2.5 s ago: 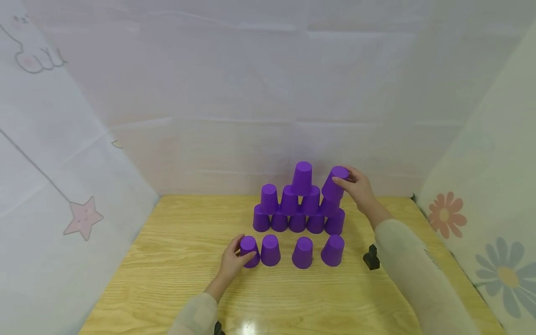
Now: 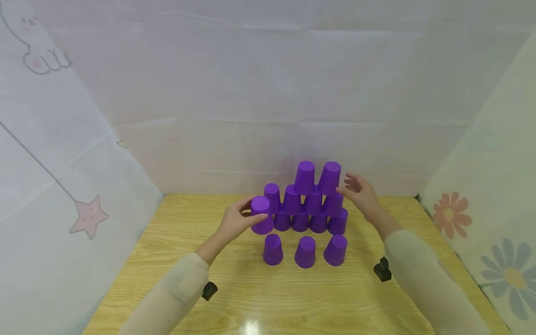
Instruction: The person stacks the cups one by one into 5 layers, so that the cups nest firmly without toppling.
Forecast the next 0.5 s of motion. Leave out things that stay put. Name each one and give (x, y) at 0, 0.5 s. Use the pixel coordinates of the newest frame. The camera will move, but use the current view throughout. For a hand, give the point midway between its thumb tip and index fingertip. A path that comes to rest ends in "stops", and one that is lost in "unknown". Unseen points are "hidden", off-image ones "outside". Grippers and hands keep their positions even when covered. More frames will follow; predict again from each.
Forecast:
purple plastic cup: (261, 215) (266, 199)
left hand: (257, 207) (262, 190)
right hand: (335, 181) (342, 200)

